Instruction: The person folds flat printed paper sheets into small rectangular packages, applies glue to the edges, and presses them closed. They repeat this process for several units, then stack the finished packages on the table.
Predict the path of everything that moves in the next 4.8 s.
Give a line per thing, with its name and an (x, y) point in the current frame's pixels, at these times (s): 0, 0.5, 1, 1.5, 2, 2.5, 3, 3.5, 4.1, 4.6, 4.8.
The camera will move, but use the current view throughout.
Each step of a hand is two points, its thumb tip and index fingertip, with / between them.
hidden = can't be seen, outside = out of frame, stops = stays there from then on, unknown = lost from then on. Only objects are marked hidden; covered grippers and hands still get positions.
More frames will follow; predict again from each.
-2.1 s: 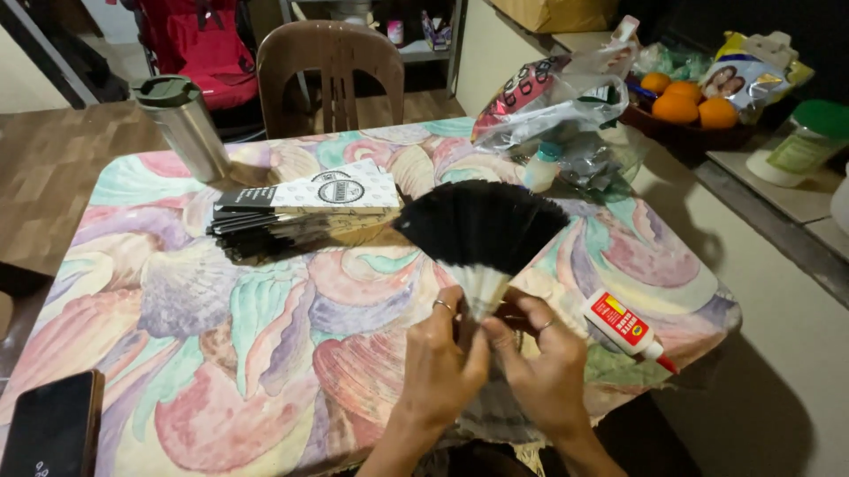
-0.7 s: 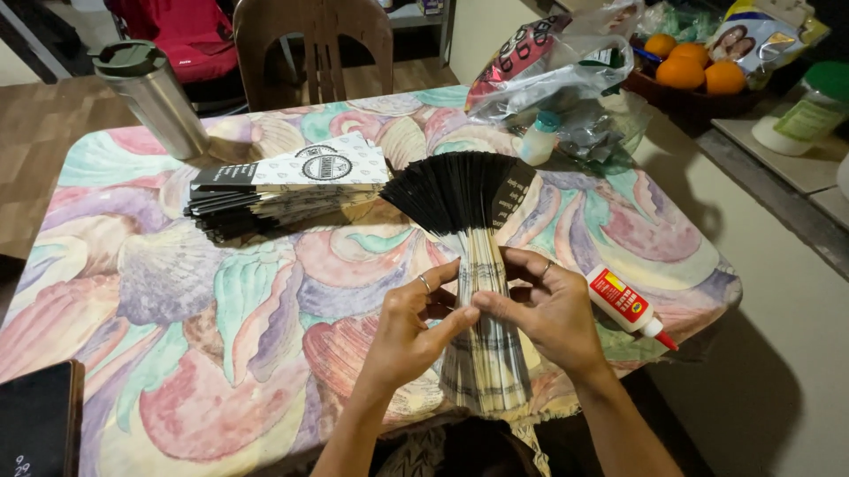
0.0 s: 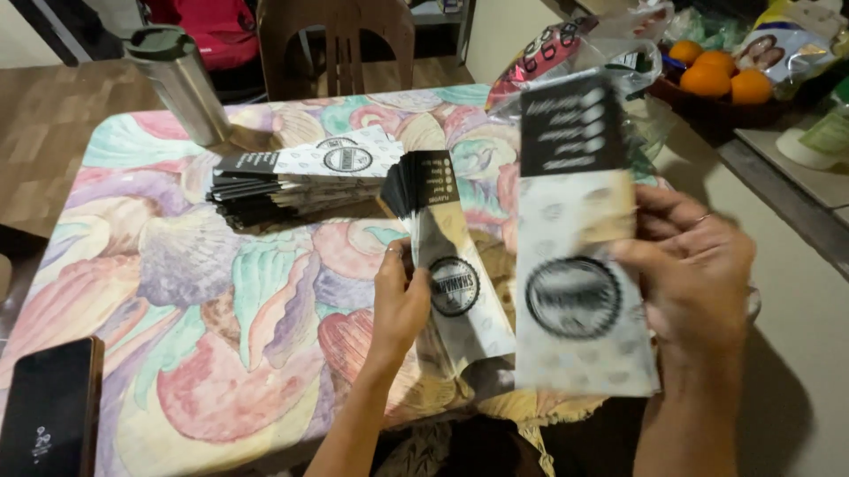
stack of black-and-white shawarma paper packages: (448, 265) (473, 254) (480, 235) (483, 226) (496, 248) (484, 230) (513, 232) (516, 240) (521, 229) (517, 224) (538, 212)
left hand: (419, 274)/(426, 243) (472, 264)/(454, 229) (494, 278)/(466, 211) (486, 265)/(468, 211) (542, 217)/(495, 131) (477, 118)/(448, 108) (573, 211)/(520, 103) (493, 299)/(480, 222) (506, 301)/(470, 194) (499, 291)/(466, 196) (504, 276)/(480, 205)
right hand: (597, 252)/(616, 191) (491, 248)/(505, 204) (496, 297)/(500, 242) (498, 258)/(515, 208) (498, 268)/(494, 256) (519, 284)/(520, 292) (501, 270)/(505, 253) (493, 290)/(488, 260) (512, 292)/(536, 234) (507, 286)/(520, 245) (521, 252)/(536, 227)

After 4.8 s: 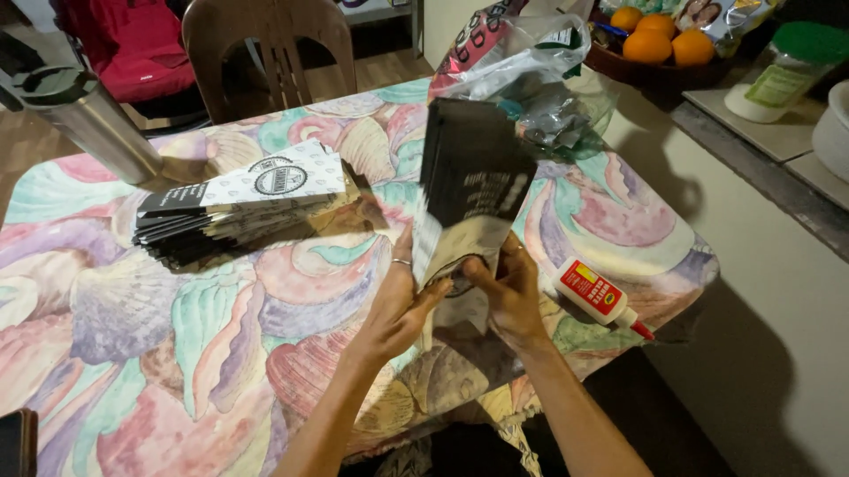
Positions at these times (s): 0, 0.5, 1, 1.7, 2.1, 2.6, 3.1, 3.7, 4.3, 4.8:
stack of black-and-white shawarma paper packages: (467, 219) (471, 213) (466, 174) (451, 191) (455, 197) (452, 201) (456, 208) (450, 204) stops
stack of black-and-white shawarma paper packages: (244, 205) (244, 205) (244, 205) (244, 205) (244, 205) (244, 205) (244, 205) (242, 203) (251, 221) (251, 230)
left hand: (445, 288)/(412, 216) (454, 264)/(427, 210) (448, 216)/(419, 170) (439, 221)/(409, 227) (454, 236)/(437, 253) (446, 248)/(428, 239) (337, 191)/(306, 175) (264, 176)/(244, 175) (262, 196)/(235, 208) (271, 207)/(250, 229)
right hand: (458, 261)/(472, 232) (469, 235)/(471, 217) (465, 202)/(480, 194) (464, 187)/(475, 179) (476, 196)/(482, 186) (462, 205)/(472, 189) (458, 215)/(474, 196) (303, 281)/(313, 252) (260, 202)/(311, 205) (227, 224)/(303, 221)

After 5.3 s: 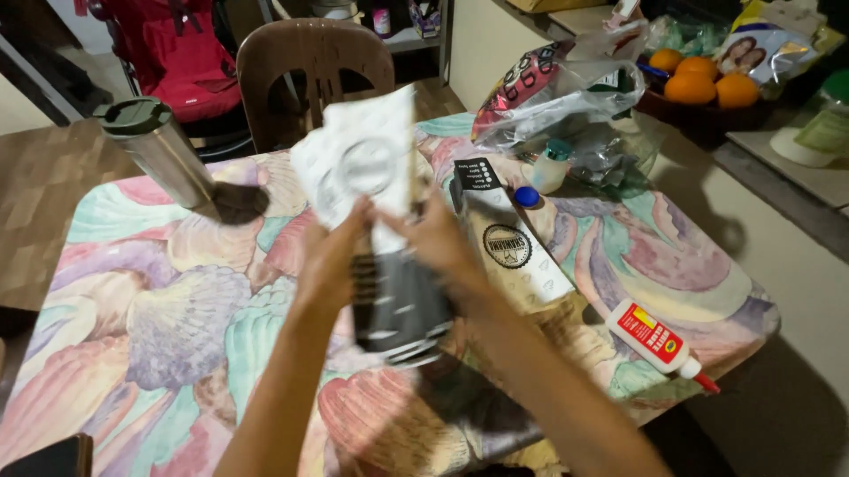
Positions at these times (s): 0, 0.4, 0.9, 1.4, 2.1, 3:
stack of black-and-white shawarma paper packages: (381, 225) (512, 198) (500, 223) (505, 216) (502, 218) (494, 210)
left hand: (374, 196)/(367, 203) (509, 171)/(482, 189) (498, 208)/(468, 224) (491, 203)/(470, 209) (498, 198)/(466, 221) (499, 230)/(460, 234)
right hand: (358, 223)/(392, 202) (525, 181)/(532, 181) (518, 208)/(525, 207) (499, 193)/(516, 202) (485, 192)/(496, 207) (517, 207)/(505, 222)

